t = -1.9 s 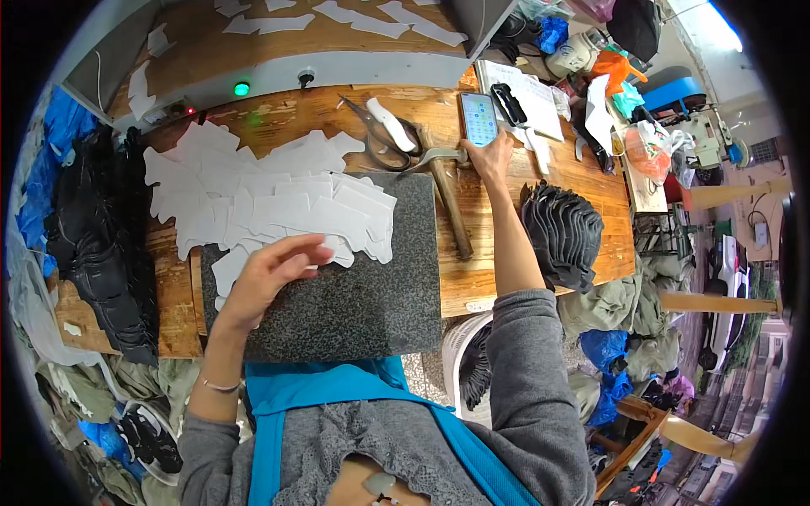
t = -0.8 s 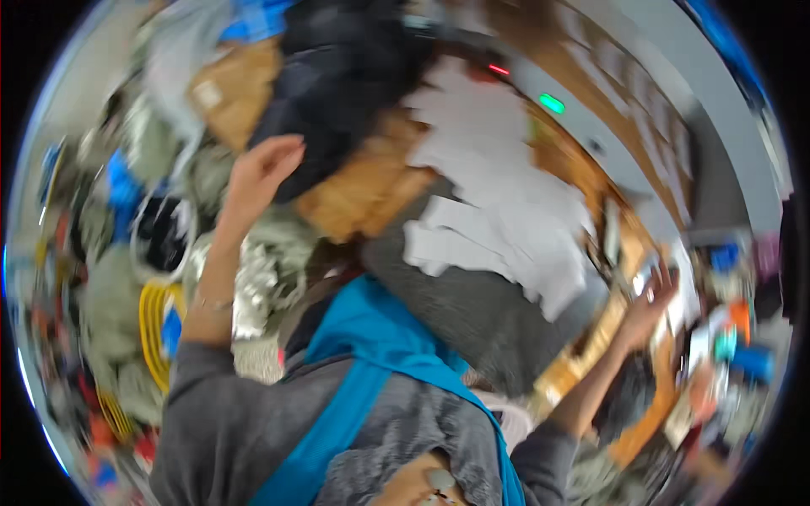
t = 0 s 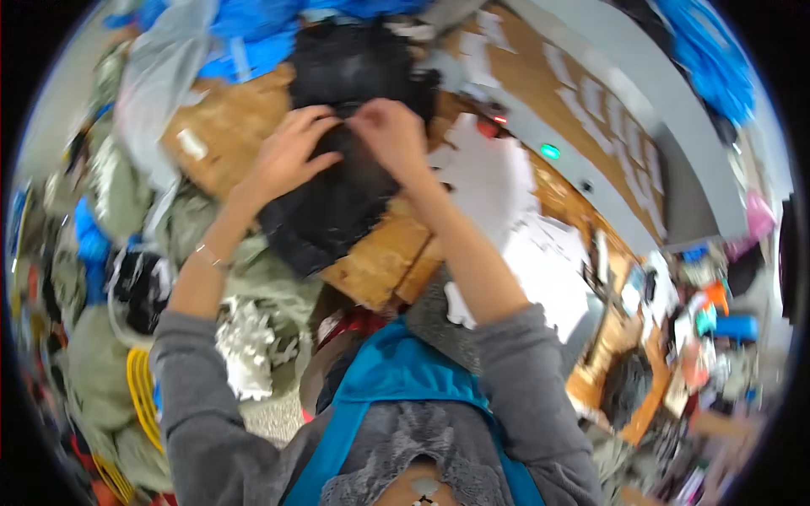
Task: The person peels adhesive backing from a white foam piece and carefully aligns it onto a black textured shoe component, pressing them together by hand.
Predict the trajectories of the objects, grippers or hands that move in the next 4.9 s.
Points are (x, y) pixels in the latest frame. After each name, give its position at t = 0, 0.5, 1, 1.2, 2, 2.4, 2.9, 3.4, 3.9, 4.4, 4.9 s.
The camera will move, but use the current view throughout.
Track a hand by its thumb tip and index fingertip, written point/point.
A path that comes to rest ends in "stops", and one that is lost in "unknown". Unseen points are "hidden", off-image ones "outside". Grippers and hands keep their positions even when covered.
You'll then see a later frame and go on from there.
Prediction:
black shoe component: (339, 171) (339, 297) (439, 255) (469, 247) (453, 287) (459, 284) (512, 253) (474, 314) (473, 292) (474, 292) (541, 220)
white foam piece: hidden hidden hidden hidden (564, 277) (659, 305) (555, 75) hidden hidden hidden (548, 56)
white foam piece: hidden hidden hidden hidden hidden hidden hidden hidden (553, 253) (618, 287) (581, 122)
left hand: (334, 155)/(334, 120) (338, 306)/(332, 271) (431, 246)/(434, 256) (455, 283)/(440, 284) (494, 266)/(521, 239) (503, 262)/(523, 233) (503, 245)/(496, 250) (514, 250)/(509, 240) (512, 268)/(527, 238) (511, 272)/(528, 238) (533, 215)/(528, 222)
right hand: (357, 120)/(364, 114) (343, 189)/(350, 173) (462, 285)/(468, 279) (527, 256)/(539, 237) (563, 277)/(566, 275) (670, 314)/(671, 311) (563, 97)/(561, 96) (564, 208)/(558, 200) (549, 264)/(544, 247) (631, 300)/(629, 292) (599, 158)/(593, 152)

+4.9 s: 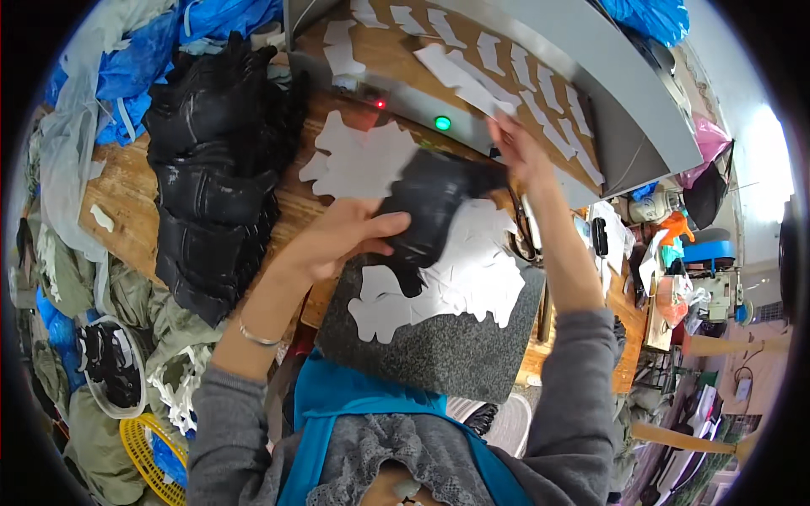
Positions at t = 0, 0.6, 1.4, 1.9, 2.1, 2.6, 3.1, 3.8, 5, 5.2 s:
black shoe component: (428, 209) (389, 200) (414, 229) (485, 266) (474, 317) (480, 337) (482, 342) (474, 338) stops
white foam piece: (458, 81) (425, 64) stops
white foam piece: (491, 83) (478, 81) (460, 170) (483, 351) (567, 374) (504, 358) (505, 357) (504, 356) (489, 362) (495, 364)
left hand: (404, 211)/(409, 216) (365, 202)/(379, 203) (396, 192)/(408, 191) (463, 285)/(479, 294) (460, 285)/(480, 293) (473, 322)/(463, 351) (478, 328)/(467, 353) (482, 365)/(476, 362) (469, 378)/(465, 369) (479, 371)/(468, 364)
right hand: (499, 114)/(493, 110) (478, 86)/(496, 84) (449, 181)/(443, 153) (480, 323)/(484, 349) (560, 357)/(565, 347) (527, 325)/(536, 323) (530, 322)/(539, 321) (526, 323)/(531, 322) (477, 358)/(481, 350) (490, 351)/(489, 347)

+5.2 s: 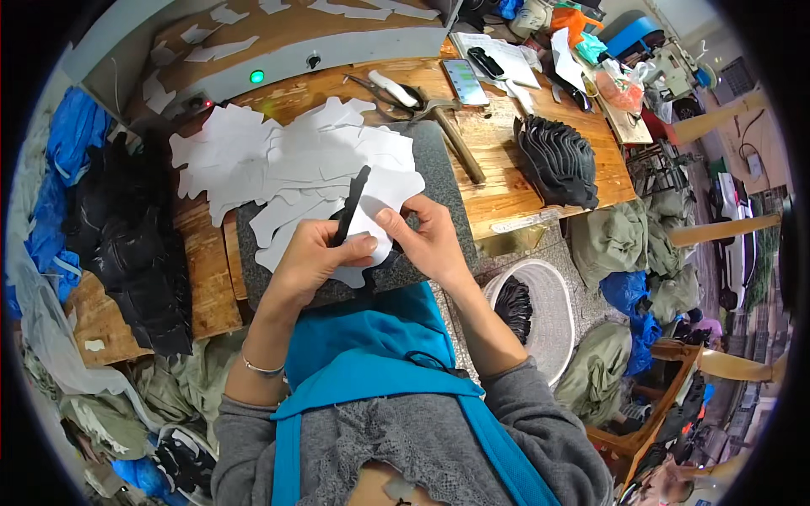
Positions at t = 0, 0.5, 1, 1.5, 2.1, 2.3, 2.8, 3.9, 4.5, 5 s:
black shoe component: (351, 215) (360, 220) (352, 220) (318, 180) (325, 188) (333, 192) (329, 198) (322, 183) (340, 134) (368, 121)
white foam piece: (377, 221) (370, 217) (360, 220) (319, 183) (329, 194) (335, 198) (325, 205) (323, 195) (341, 146) (369, 132)
left hand: (374, 240)/(371, 243) (374, 243)/(375, 240) (365, 244)/(368, 238) (342, 196)/(345, 198) (356, 236)/(345, 231) (362, 233)/(351, 232) (335, 208)/(336, 209) (338, 191)/(338, 203) (349, 145)/(350, 148) (379, 127)/(375, 128)
right hand: (377, 215)/(383, 214) (389, 173)/(402, 179) (375, 171)/(391, 165) (353, 147)/(359, 178) (314, 137)/(335, 173) (328, 133)/(343, 182) (338, 196)/(349, 203) (344, 184)/(363, 190) (360, 144)/(376, 144) (389, 136)/(398, 131)

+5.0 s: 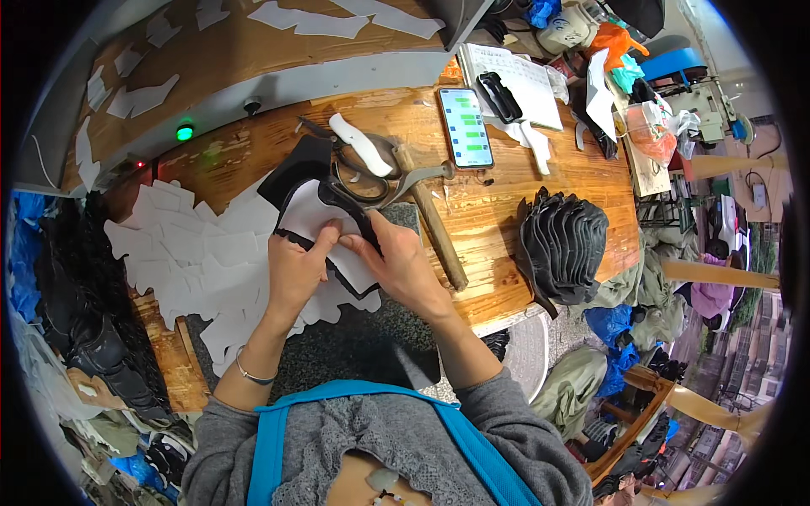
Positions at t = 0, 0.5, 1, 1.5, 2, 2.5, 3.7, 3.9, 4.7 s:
black shoe component: (323, 213) (334, 207) (336, 210) (319, 210) (290, 267) (279, 311) (319, 319) (321, 319) (352, 369)
white foam piece: (324, 230) (339, 222) (340, 223) (319, 224) (289, 309) (273, 363) hidden hidden hidden
left hand: (336, 225)/(332, 221) (350, 210)/(348, 212) (352, 213)/(349, 220) (323, 214)/(324, 216) (289, 318)/(289, 299) (276, 375)/(272, 352) (268, 375)/(258, 345) (272, 375)/(259, 346) (342, 430)/(344, 420)
right hand: (349, 239)/(363, 226) (367, 229)/(379, 224) (369, 228)/(370, 215) (372, 251)/(381, 231) (366, 326)/(381, 294) (346, 363)/(350, 352) (289, 412)/(295, 379) (293, 413)/(297, 376) (337, 417)/(331, 392)

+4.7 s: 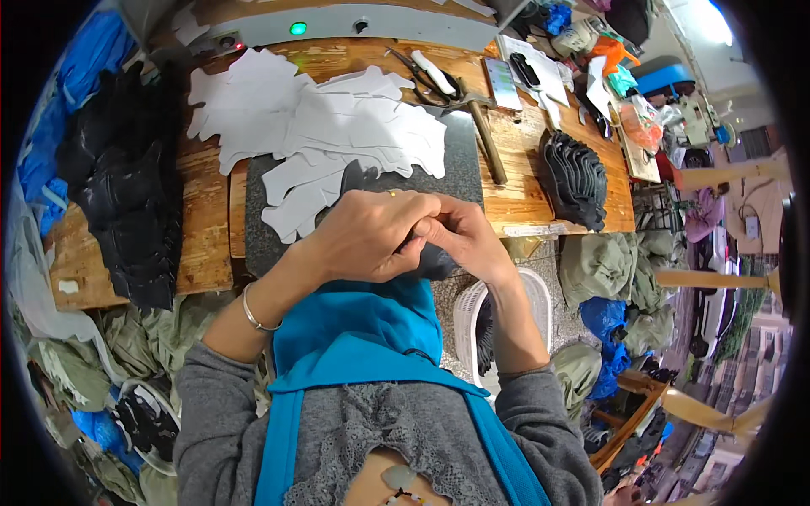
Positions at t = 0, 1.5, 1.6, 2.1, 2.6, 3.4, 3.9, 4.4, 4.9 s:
black shoe component: (411, 221) (553, 147) stops
black shoe component: hidden (130, 252) (130, 252) (130, 252) (130, 252) (130, 252) (133, 247) (149, 289) (219, 119)
left hand: (417, 239)/(428, 211) (362, 325)/(369, 309) (357, 323)/(362, 305) (374, 299)/(367, 287) (374, 304)/(364, 289) (224, 342)/(222, 350) (133, 244)/(114, 231) (173, 327)/(161, 313) (183, 166)/(196, 165)
right hand: (412, 226)/(402, 214) (525, 145)/(537, 132) (517, 133)/(525, 117) (411, 307)/(429, 303) (417, 300)/(425, 299) (448, 312)/(457, 315) (138, 216)/(112, 209) (132, 244)/(119, 232) (240, 134)/(255, 133)

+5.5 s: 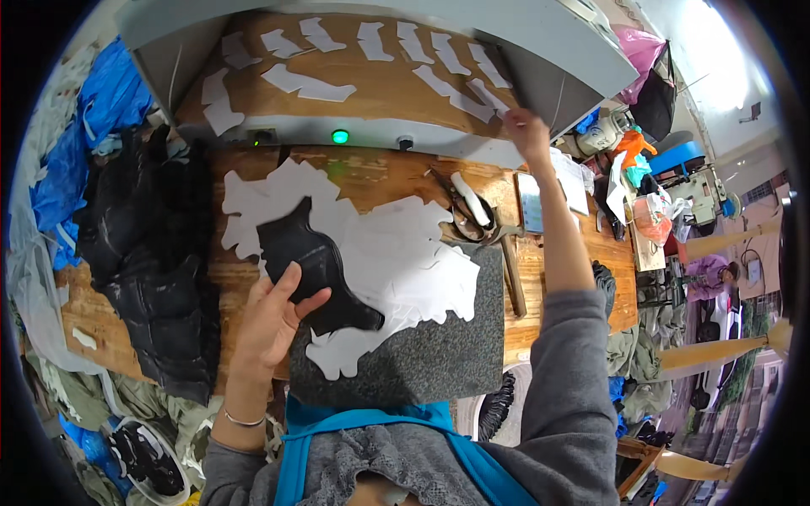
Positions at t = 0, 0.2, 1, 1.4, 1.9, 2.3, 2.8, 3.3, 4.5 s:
black shoe component: (310, 266) (330, 246) (347, 258) (363, 268) (415, 242) (416, 349) (426, 354) (431, 361) (422, 365)
white foam piece: (494, 101) (498, 105) (502, 107) (522, 122) (425, 331) (490, 458) (454, 416) (458, 414) (440, 413)
left hand: (286, 263)/(290, 277) (311, 254)/(309, 277) (334, 266)/(324, 288) (346, 267)/(337, 292) (398, 284)/(418, 282) (395, 318)/(423, 325) (423, 350)/(423, 378) (440, 363)/(433, 390) (439, 407)/(438, 393)
right hand: (505, 119)/(505, 114) (507, 107)/(516, 104) (499, 104)/(511, 106) (526, 96)/(516, 100) (411, 329)/(400, 312) (506, 377)/(522, 359) (458, 350)/(482, 343) (463, 349)/(486, 342) (445, 378)/(459, 365)

